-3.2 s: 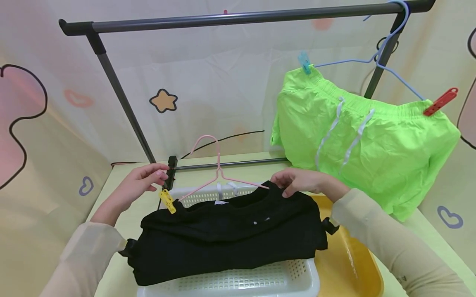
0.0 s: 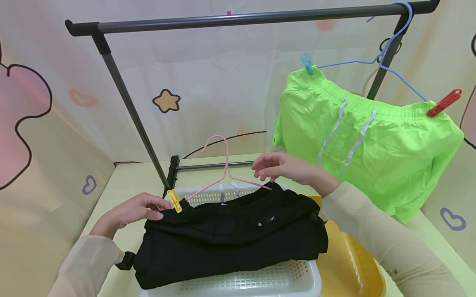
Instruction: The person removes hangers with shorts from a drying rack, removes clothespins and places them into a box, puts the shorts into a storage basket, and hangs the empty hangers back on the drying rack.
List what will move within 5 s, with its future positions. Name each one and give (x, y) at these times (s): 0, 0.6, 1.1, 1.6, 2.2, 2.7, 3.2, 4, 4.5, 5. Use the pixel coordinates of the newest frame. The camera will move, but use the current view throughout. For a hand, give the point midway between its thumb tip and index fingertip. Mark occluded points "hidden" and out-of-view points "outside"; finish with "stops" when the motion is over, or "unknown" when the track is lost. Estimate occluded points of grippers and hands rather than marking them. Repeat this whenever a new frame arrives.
pink hanger: (227, 177) (227, 176) (227, 177) (225, 179) (227, 165) (227, 173) (227, 174) stops
right hand: (257, 170) (236, 171) (221, 171) (204, 175) (188, 185) (182, 188) (179, 190) (177, 191) (178, 189) (179, 186)

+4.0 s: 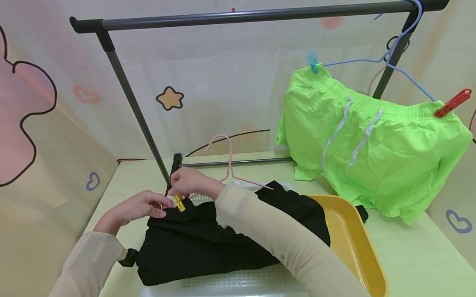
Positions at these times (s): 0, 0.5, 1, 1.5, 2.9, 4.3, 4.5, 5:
yellow clothespin: (179, 202) (179, 200) (179, 197) (178, 184) (216, 178) (278, 170) (286, 170) (300, 171)
right hand: (180, 189) (181, 187) (182, 184) (184, 172) (216, 167) (275, 160) (282, 158) (295, 159)

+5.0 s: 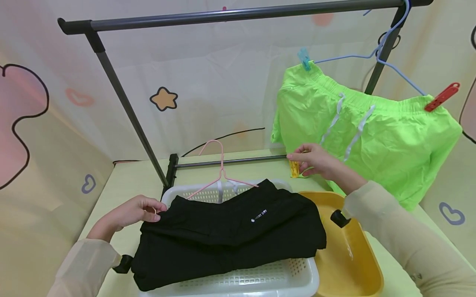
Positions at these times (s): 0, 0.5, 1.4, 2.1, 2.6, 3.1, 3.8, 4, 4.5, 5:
yellow clothespin: (295, 168) (306, 171) (319, 191) (322, 202) (325, 210) (328, 218) (330, 230) (329, 235) (329, 240) (329, 244)
right hand: (289, 157) (300, 161) (313, 179) (315, 190) (317, 197) (320, 205) (320, 216) (321, 218) (321, 224) (321, 227)

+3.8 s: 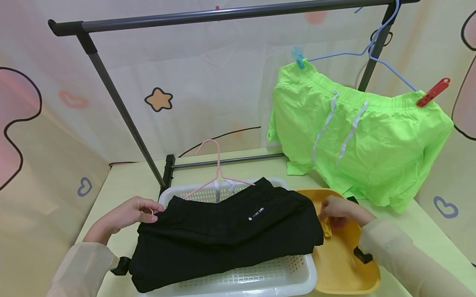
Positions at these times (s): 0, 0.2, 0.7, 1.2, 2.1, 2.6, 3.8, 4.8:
yellow clothespin: (326, 227) (326, 231) (326, 237) (326, 240) stops
right hand: (317, 213) (318, 216) (318, 221) (319, 224) (319, 213) (312, 192) (281, 168) (262, 174)

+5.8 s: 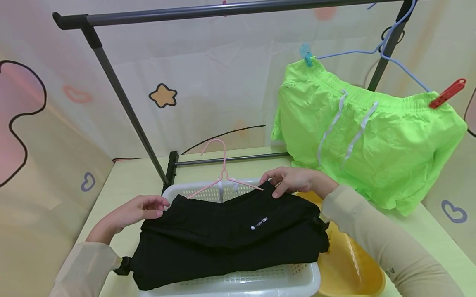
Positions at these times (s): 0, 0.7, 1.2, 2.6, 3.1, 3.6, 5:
black T-shirt: (231, 237) (231, 238) (233, 236) (233, 232) (234, 232) (233, 234) (226, 227)
pink hanger: (225, 178) (225, 179) (227, 177) (212, 183) (209, 185) (206, 184) (184, 181)
left hand: (174, 206) (184, 201) (189, 197) (209, 186) (208, 189) (204, 189) (182, 186)
right hand: (267, 189) (268, 191) (270, 188) (263, 186) (260, 187) (270, 191) (295, 178)

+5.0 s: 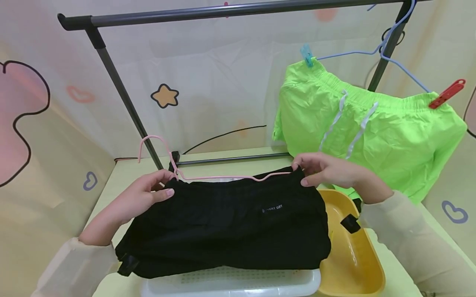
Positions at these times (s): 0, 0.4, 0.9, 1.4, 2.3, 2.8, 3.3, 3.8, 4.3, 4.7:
black T-shirt: (227, 226) (226, 227) (225, 229) (225, 232) (224, 238) (222, 241) (222, 242) (222, 242) (220, 243) (215, 244)
pink hanger: (186, 180) (184, 180) (180, 178) (179, 179) (189, 185) (191, 187) (192, 187) (190, 187) (191, 190) (195, 193)
left hand: (184, 185) (182, 187) (179, 186) (180, 186) (186, 189) (188, 192) (188, 193) (188, 193) (188, 195) (192, 196)
right hand: (296, 177) (295, 177) (289, 181) (283, 190) (273, 206) (270, 214) (268, 212) (274, 201) (277, 190) (277, 186)

